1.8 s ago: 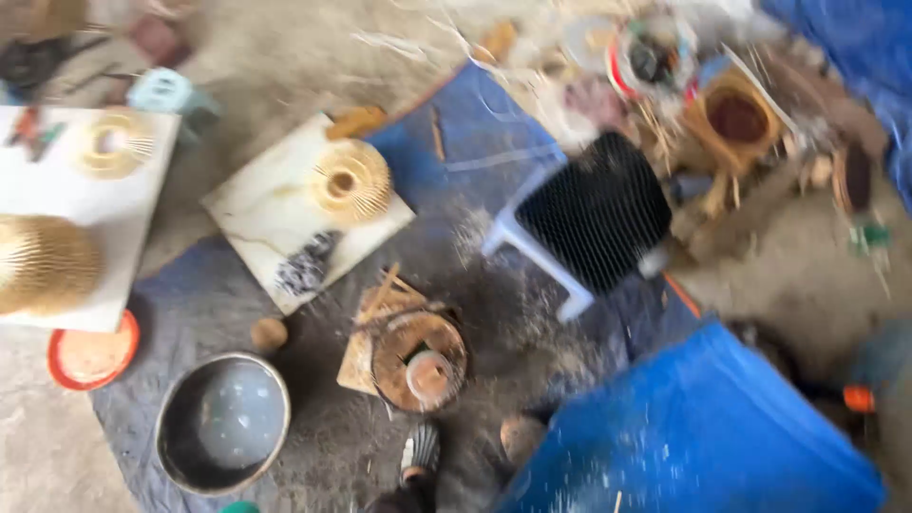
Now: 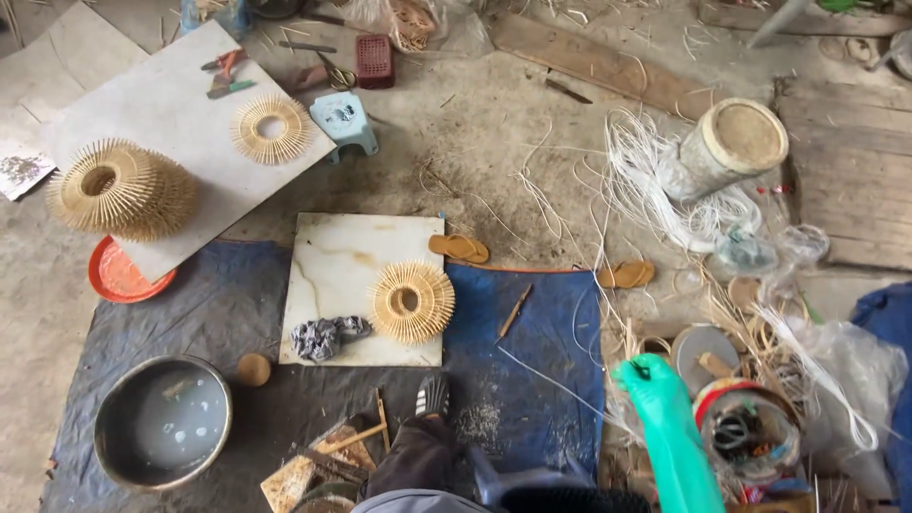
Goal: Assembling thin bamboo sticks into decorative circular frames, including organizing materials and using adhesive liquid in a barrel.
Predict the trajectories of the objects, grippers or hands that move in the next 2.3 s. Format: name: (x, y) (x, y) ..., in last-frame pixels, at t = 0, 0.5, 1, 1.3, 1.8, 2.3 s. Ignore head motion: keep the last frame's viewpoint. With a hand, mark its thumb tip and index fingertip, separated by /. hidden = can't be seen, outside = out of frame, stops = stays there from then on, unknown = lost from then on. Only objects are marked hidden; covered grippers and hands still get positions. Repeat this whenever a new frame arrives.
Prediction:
thin bamboo stick: (628, 342) (691, 220) (582, 68) outside outside outside
right hand: (623, 369)/(625, 369) (683, 244)/(684, 244) unknown

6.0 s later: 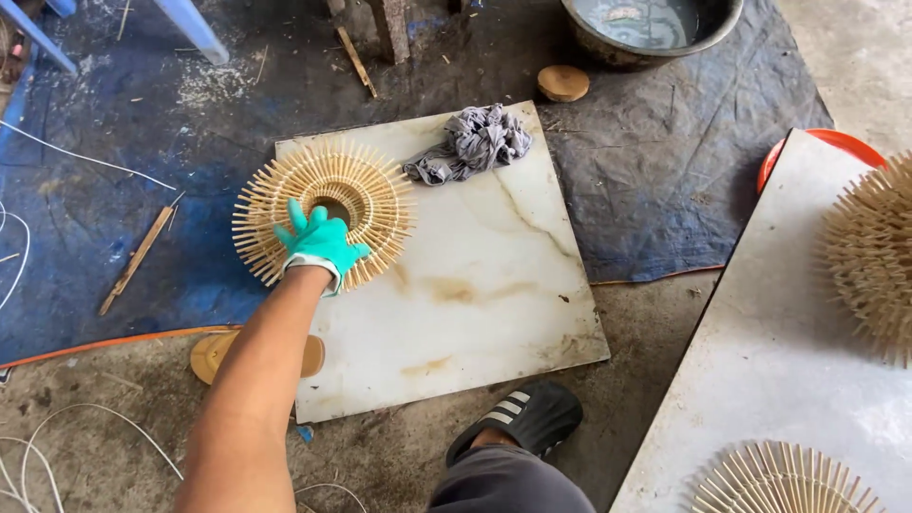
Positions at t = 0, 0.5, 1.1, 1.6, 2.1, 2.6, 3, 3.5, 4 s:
woven bamboo-stick ring frame: (325, 211) (476, 251) (673, 428) (705, 433) (718, 440) (715, 437) (685, 421) (685, 422) (675, 416)
left hand: (368, 255)/(341, 229) (479, 324)/(464, 287) (636, 495)/(646, 453) outside outside outside outside/(683, 502) outside/(684, 510) outside/(669, 505)

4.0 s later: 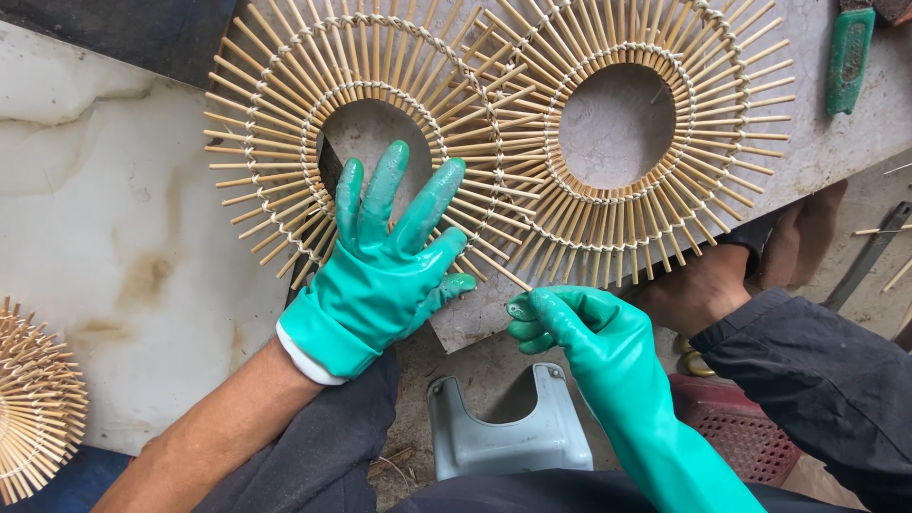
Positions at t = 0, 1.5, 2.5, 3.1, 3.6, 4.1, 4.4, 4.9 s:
woven bamboo-stick ring frame: (373, 148) (370, 155) (353, 156) (352, 156) (343, 164) (320, 172) (322, 171) (276, 208)
thin bamboo stick: (502, 269) (494, 271) (478, 270) (479, 265) (476, 270) (480, 259) (471, 254) (446, 263)
left hand: (466, 288)/(447, 247) (458, 286)/(442, 255) (449, 284)/(429, 254) (451, 282)/(429, 259) (435, 277)/(421, 242) (412, 268)/(368, 194) (403, 261)/(368, 191) (374, 272)/(320, 235)
right hand: (543, 301)/(525, 302) (541, 302)/(528, 298) (508, 302)/(504, 298) (507, 292)/(505, 302) (508, 293)/(497, 303) (515, 286)/(509, 273) (519, 270)/(504, 279) (496, 282)/(490, 289)

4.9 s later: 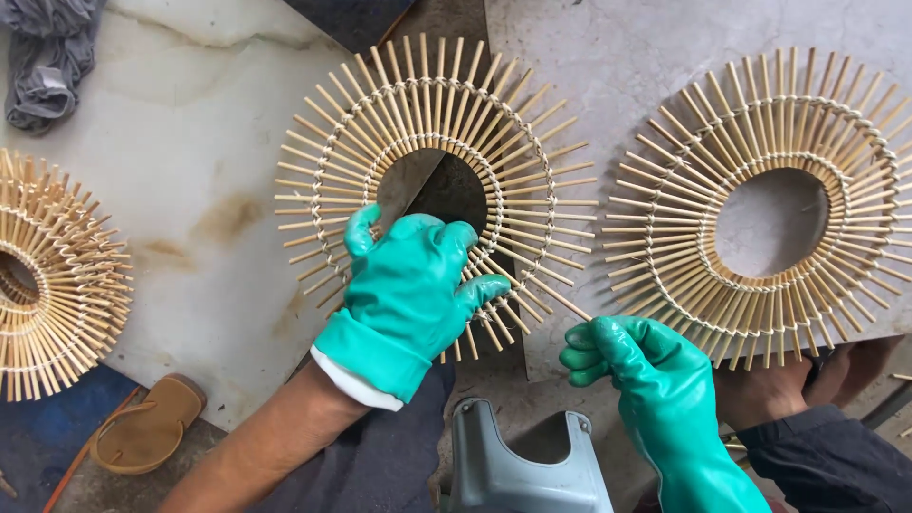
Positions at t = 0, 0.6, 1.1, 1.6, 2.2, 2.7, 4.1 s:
woven bamboo-stick ring frame: (433, 200) (400, 223) (400, 225) (401, 226) (407, 226) (409, 227) (409, 248)
thin bamboo stick: (556, 296) (541, 295) (531, 297) (523, 294) (522, 290) (519, 291) (513, 301)
left hand: (503, 288)/(465, 238) (475, 299)/(435, 241) (475, 302)/(439, 235) (475, 303)/(440, 236) (478, 308)/(444, 236) (476, 313)/(441, 243) (458, 272)/(442, 272)
right hand: (609, 331)/(591, 334) (593, 322)/(577, 322) (578, 324)/(559, 330) (574, 321)/(551, 324) (567, 317)/(548, 325) (569, 321)/(550, 327) (563, 329)/(562, 322)

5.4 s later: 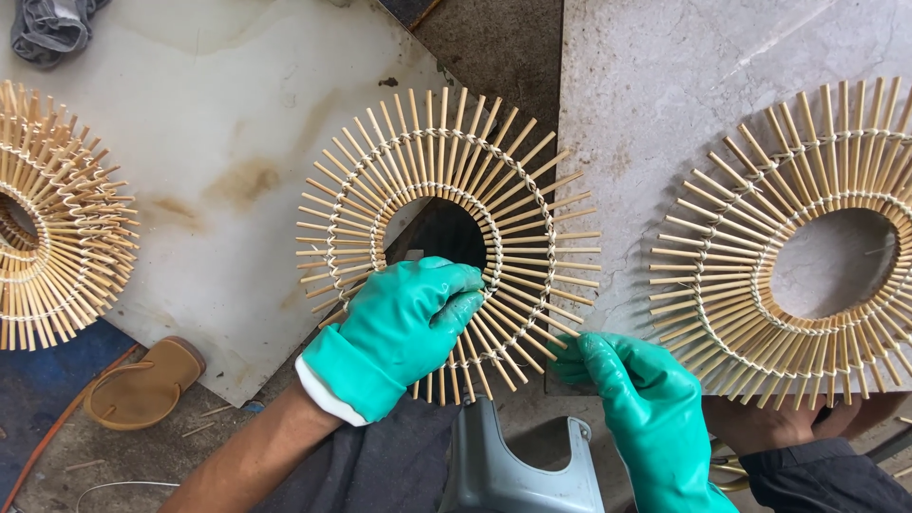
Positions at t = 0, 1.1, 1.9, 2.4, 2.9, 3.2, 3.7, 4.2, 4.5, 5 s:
left hand: (479, 300)/(479, 287) (478, 297)/(476, 277) (470, 304)/(484, 285) (475, 301)/(480, 284) (475, 301)/(469, 274) (475, 310)/(469, 274) (477, 314)/(459, 219) (485, 311)/(472, 229) (487, 311)/(471, 242) (483, 311)/(484, 272)
right hand: (592, 351)/(579, 343) (589, 344)/(572, 342) (580, 351)/(566, 339) (573, 354)/(567, 338) (575, 347)/(557, 336) (576, 348)/(558, 336) (578, 345)/(563, 338) (578, 339)/(569, 332) (577, 343)/(568, 333) (580, 338)/(562, 343)

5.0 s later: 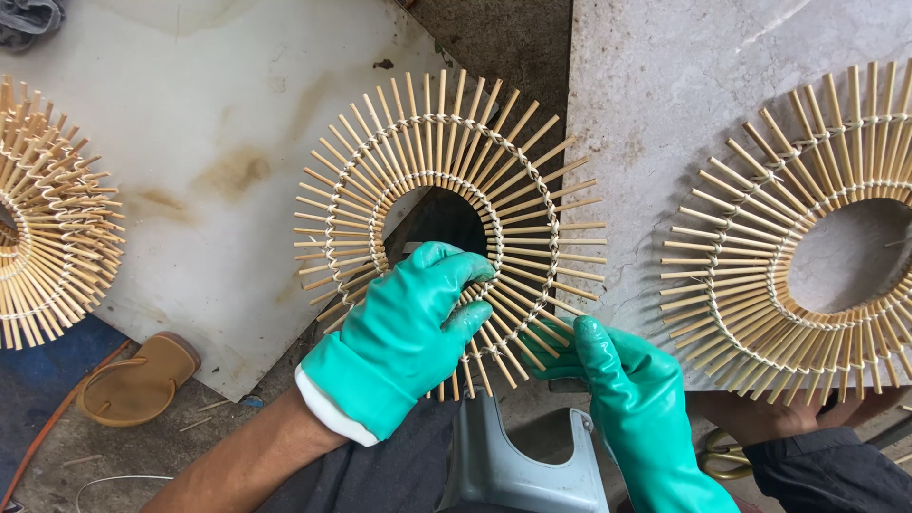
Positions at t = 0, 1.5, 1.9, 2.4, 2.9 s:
woven bamboo-stick ring frame: (439, 235) (437, 235) (443, 232) (355, 209) (405, 216)
left hand: (484, 309)/(485, 268) (480, 306)/(460, 251) (489, 310)/(465, 202) (303, 299)/(359, 152) (349, 372)/(390, 152)
right hand: (584, 335)/(565, 339) (575, 334)/(560, 334) (578, 331)/(562, 328) (580, 297)/(551, 262) (450, 291)/(458, 248)

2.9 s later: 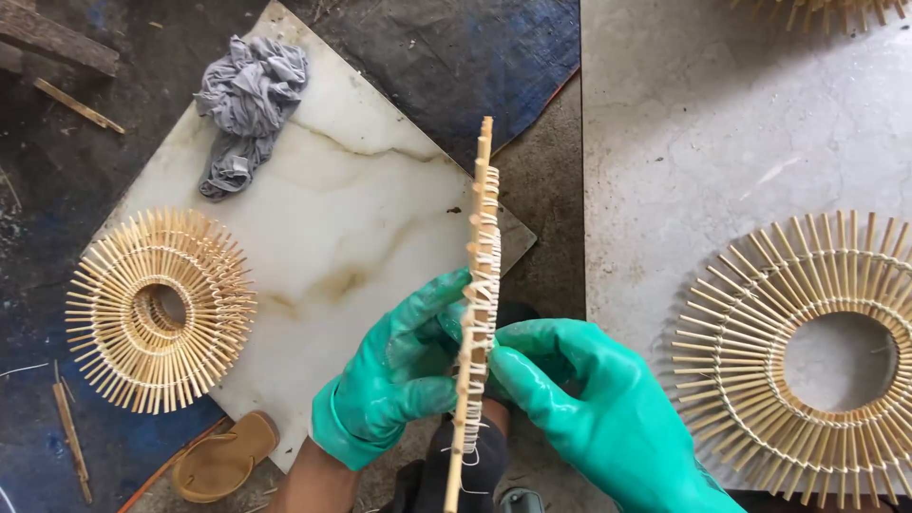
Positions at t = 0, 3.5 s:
woven bamboo-stick ring frame: (476, 313) (545, 329)
left hand: (447, 400)/(468, 276) (592, 403)/(585, 362)
right hand: (503, 364)/(508, 338) (706, 459)/(693, 444)

